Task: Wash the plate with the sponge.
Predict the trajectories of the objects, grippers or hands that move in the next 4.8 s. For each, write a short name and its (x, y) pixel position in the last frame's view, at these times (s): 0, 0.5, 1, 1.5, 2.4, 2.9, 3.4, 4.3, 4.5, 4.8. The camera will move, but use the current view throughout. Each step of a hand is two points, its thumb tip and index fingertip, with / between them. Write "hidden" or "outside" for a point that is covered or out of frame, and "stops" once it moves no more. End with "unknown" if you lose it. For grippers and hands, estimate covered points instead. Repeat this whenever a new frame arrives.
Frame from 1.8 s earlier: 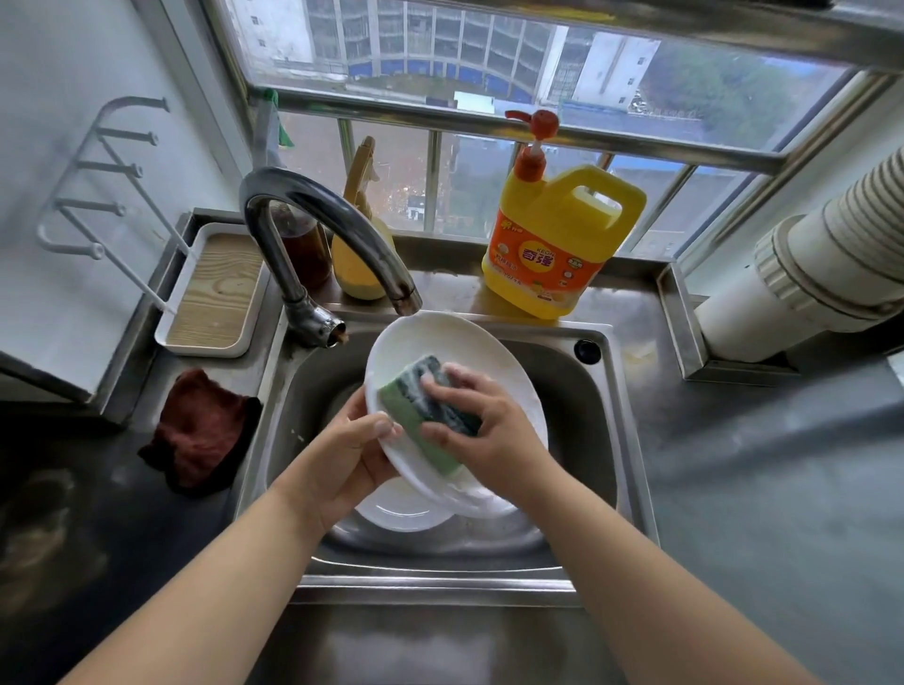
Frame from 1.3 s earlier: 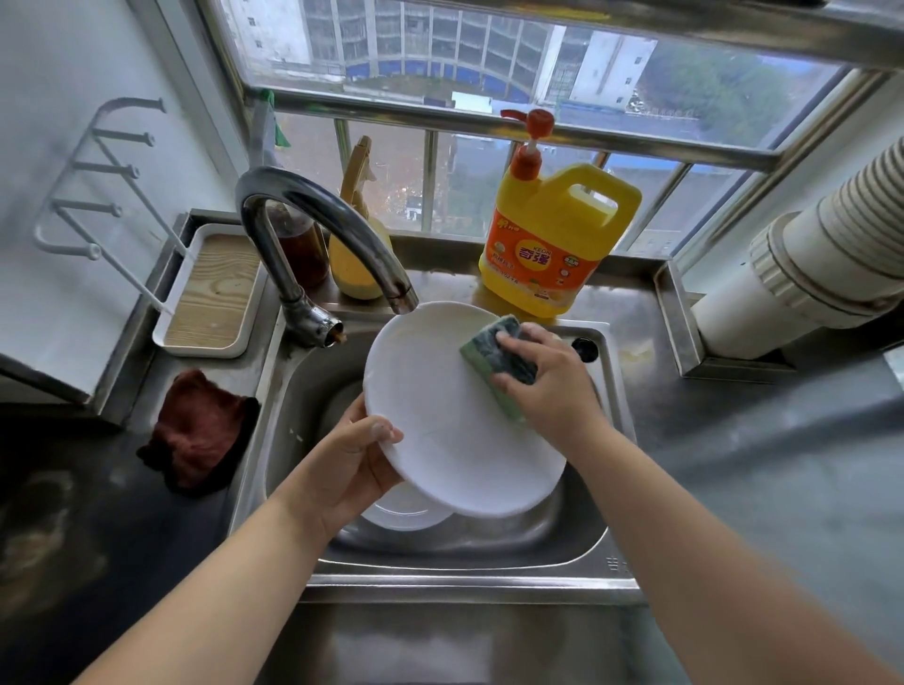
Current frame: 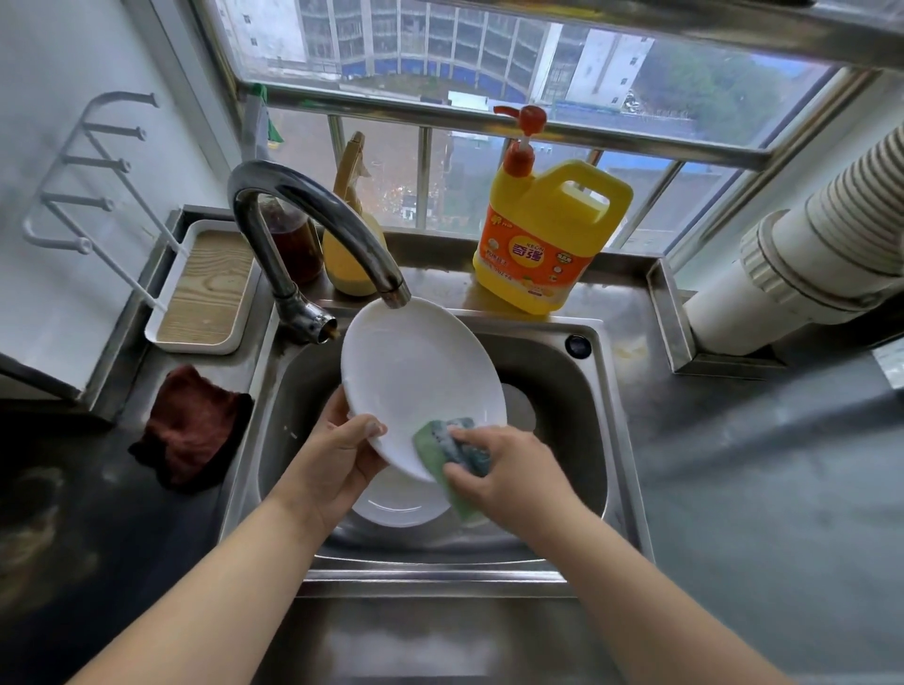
white plate: (421, 388) (410, 402) (457, 442) (451, 430) (436, 394) (420, 414) (411, 420) (441, 417) (444, 411) (437, 467)
green sponge: (451, 455) (481, 447) (445, 366) (487, 359) (404, 463) (540, 411) (540, 484) (506, 488) (494, 481) (501, 446)
left hand: (390, 429)/(391, 375) (359, 421)/(364, 382) (409, 442)/(427, 400) (391, 460)/(410, 398) (375, 395)/(390, 379) (344, 396)/(359, 377) (327, 395)/(355, 394) (451, 480)/(461, 459) (433, 456)/(440, 459) (411, 414)/(414, 432)
right hand: (445, 463)/(447, 422) (484, 471)/(471, 424) (439, 378)/(447, 331) (489, 377)/(491, 335) (395, 474)/(399, 421) (539, 429)/(536, 379) (539, 510)/(506, 394) (495, 497)/(483, 431) (490, 494)/(476, 421) (497, 452)/(496, 362)

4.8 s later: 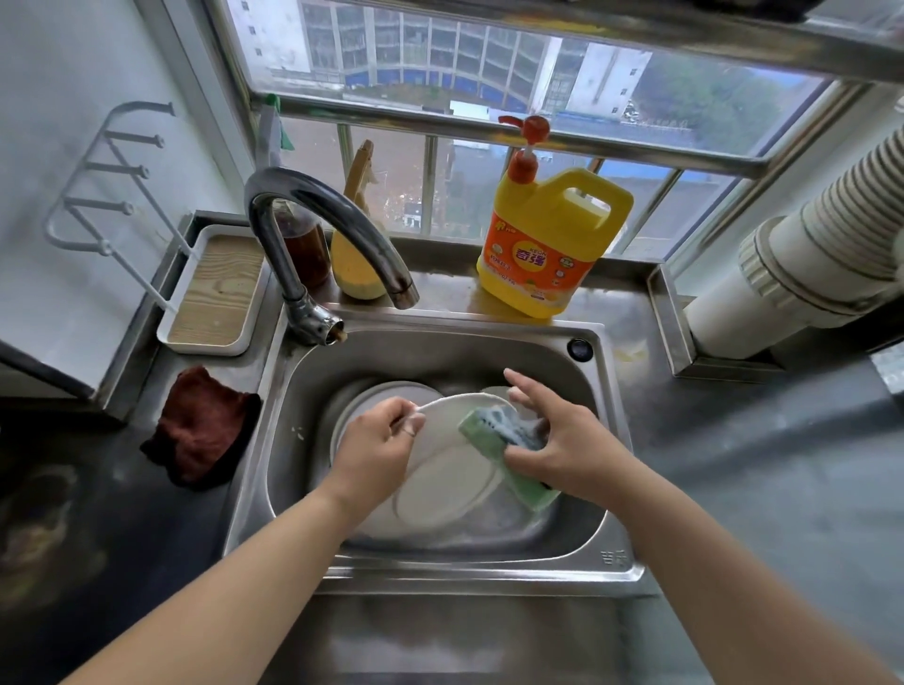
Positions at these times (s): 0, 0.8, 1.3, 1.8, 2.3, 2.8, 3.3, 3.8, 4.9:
white plate: (442, 466) (450, 439) (439, 429) (438, 422) (446, 423) (447, 447) (447, 412) (439, 412) (445, 404)
green sponge: (506, 445) (485, 358) (498, 363) (518, 393) (533, 382) (468, 371) (498, 339) (497, 339) (532, 360)
left hand: (417, 414)/(420, 431) (392, 386)/(411, 395) (390, 378)/(407, 389) (366, 374)/(381, 383) (366, 428)/(371, 415) (408, 380)/(419, 400) (388, 375)/(404, 395) (380, 378)/(396, 396) (355, 393)/(380, 399)
right hand: (501, 450)/(500, 363) (473, 362)/(495, 318) (486, 362)/(510, 331) (508, 377)/(529, 360) (515, 383)/(540, 352) (461, 392)/(459, 333) (484, 341)/(511, 299) (479, 344)/(505, 303) (515, 364)/(542, 327)

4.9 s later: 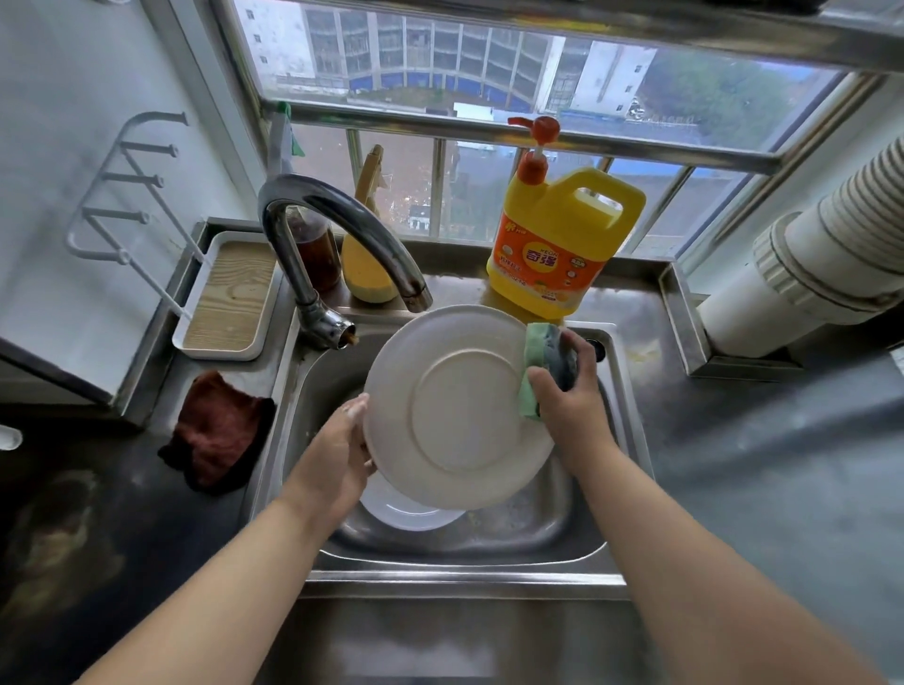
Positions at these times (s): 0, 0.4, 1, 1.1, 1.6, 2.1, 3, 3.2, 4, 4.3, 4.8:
white plate: (459, 407) (461, 440) (461, 395) (457, 389) (451, 414) (456, 409) (475, 414) (481, 452) (456, 414) (447, 403) (444, 392)
green sponge: (545, 362) (489, 363) (549, 353) (550, 387) (491, 348) (511, 331) (537, 341) (457, 343) (529, 376) (442, 415) (512, 363)
left hand: (369, 397)/(394, 403) (429, 370)/(433, 384) (383, 368)/(396, 377) (380, 371)/(392, 374) (407, 375)/(422, 391) (387, 376)/(404, 391) (414, 359)/(433, 369) (438, 372)/(456, 383) (385, 383)/(404, 390) (381, 387)/(399, 388) (371, 392)/(391, 388)
right hand: (528, 366)/(555, 328) (481, 382)/(483, 318) (541, 344)/(568, 330) (545, 373)/(571, 368) (475, 347)/(512, 303) (499, 326)/(530, 295) (524, 342)/(550, 295) (437, 361)/(459, 298) (518, 376)/(546, 336) (431, 445)/(433, 381) (501, 376)/(519, 326)

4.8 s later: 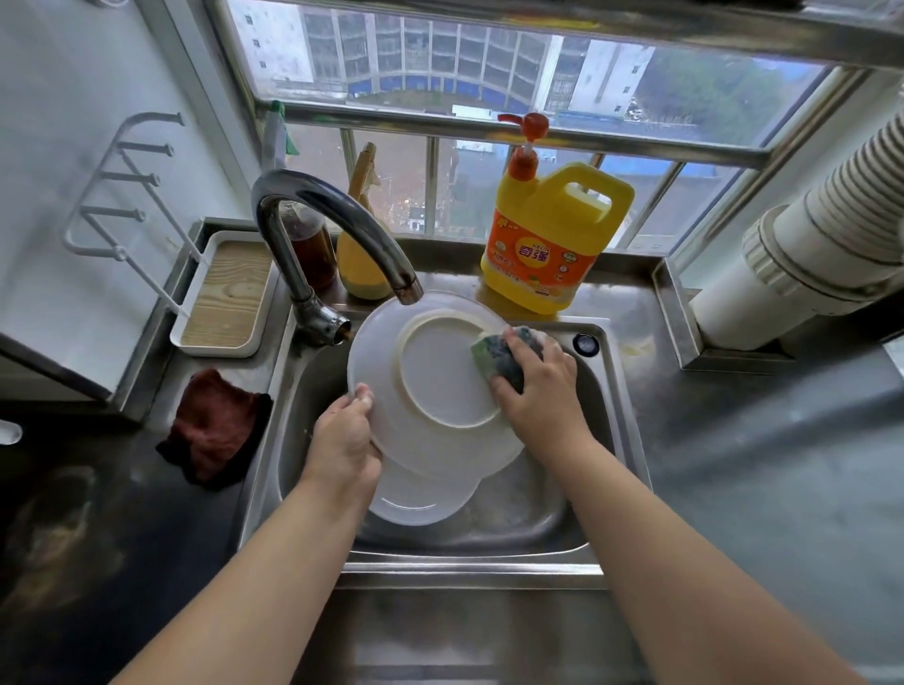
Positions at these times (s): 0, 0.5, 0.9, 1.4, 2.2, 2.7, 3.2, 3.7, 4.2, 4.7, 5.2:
white plate: (438, 386) (413, 404) (436, 385) (408, 398) (435, 428) (462, 419) (406, 427) (405, 447) (398, 445) (386, 446) (353, 454)
white plate with yellow stain: (418, 497) (418, 497) (418, 497) (418, 497) (418, 497) (418, 497) (418, 497) (418, 497) (418, 497) (450, 402) (427, 414)
green sponge: (504, 356) (473, 432) (493, 345) (472, 438) (481, 471) (480, 495) (509, 510) (518, 413) (530, 422) stops
left hand: (365, 386)/(386, 382) (341, 384)/(354, 381) (365, 383)/(379, 382) (343, 384)/(351, 383) (423, 426)/(427, 412) (384, 419)/(392, 445) (349, 471)/(358, 444) (338, 472)/(349, 447) (333, 471)/(336, 447) (314, 474)/(313, 452) (280, 491)/(283, 467)
right hand: (493, 369)/(511, 320) (472, 461)/(458, 407) (485, 350)/(501, 306) (472, 468)/(456, 415) (474, 474)/(451, 432) (470, 499)/(460, 451) (498, 507)/(488, 475) (510, 412)/(526, 395) (490, 460)/(498, 467) (471, 468)/(482, 477) (480, 468)/(483, 453)

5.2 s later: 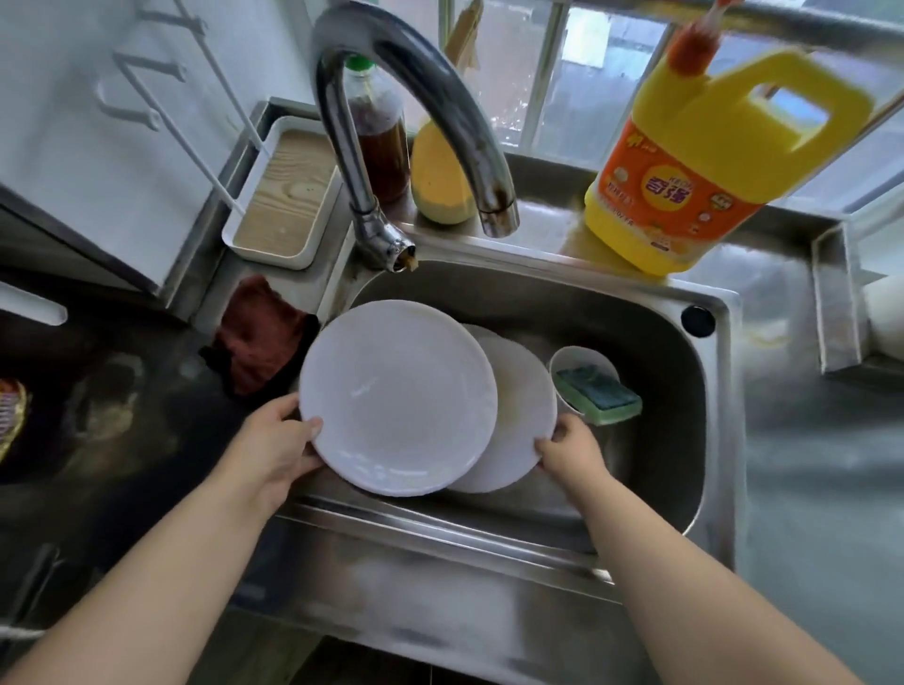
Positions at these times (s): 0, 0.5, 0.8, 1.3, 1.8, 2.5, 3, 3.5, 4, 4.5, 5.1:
white plate: (398, 397) (419, 385) (447, 386) (454, 380) (442, 385) (450, 463) stops
white plate with yellow stain: (508, 411) hidden (839, 424) (639, 345) (587, 316) (578, 318) (484, 360) (503, 364) (576, 364) (539, 366) (533, 428)
green sponge: (596, 394) (596, 394) (596, 394) (596, 394) (596, 394) (596, 394) (585, 389) (547, 378) (492, 405) (552, 397) (593, 371)
left hand: (318, 422)/(325, 395) (338, 405)/(348, 379) (378, 396)/(387, 371) (402, 399)/(408, 379) (411, 402)/(403, 393) (437, 417)/(442, 389) (394, 408)/(404, 394) (419, 418)/(419, 387) (451, 417)/(459, 373) (441, 397)/(450, 358) (437, 402)/(453, 364)
right hand: (534, 437)/(540, 422) (672, 433)/(676, 436) (736, 447)/(742, 444) (705, 472)/(709, 464) (643, 467)/(645, 458) (555, 433)/(556, 432) (580, 401)/(609, 377) (550, 401)/(566, 353) (491, 433)/(489, 376) (551, 418)/(555, 363) (616, 408)/(584, 364)

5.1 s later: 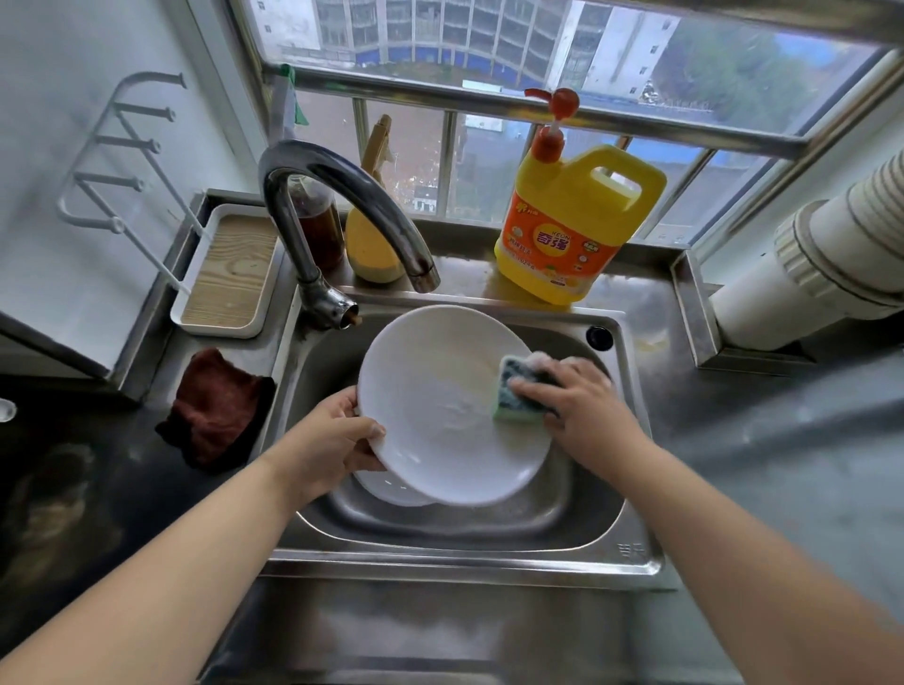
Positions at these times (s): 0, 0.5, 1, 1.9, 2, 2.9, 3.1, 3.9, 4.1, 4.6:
white plate with yellow stain: (453, 404) (507, 405) (481, 398) (487, 425) (487, 419) (463, 373) (468, 374) (485, 426) (485, 409) (497, 443)
green sponge: (523, 390) (461, 359) (542, 384) (491, 317) (516, 319) (487, 439) (449, 446) (474, 359) (434, 391) (449, 353)
left hand: (394, 436)/(404, 401) (434, 435)/(452, 398) (422, 435)/(430, 397) (424, 455)/(442, 402) (422, 456)/(437, 404) (422, 426)/(421, 377) (422, 411)/(427, 378) (437, 441)/(449, 407) (425, 441)/(438, 408) (440, 460)/(451, 401)
right hand: (545, 417)/(514, 385) (467, 383)/(455, 335) (549, 407)/(532, 367) (491, 335)/(498, 292) (513, 335)/(527, 293) (482, 454)/(491, 409) (443, 461)/(449, 411) (473, 375)/(474, 331) (445, 411)/(430, 372) (451, 373)/(450, 326)

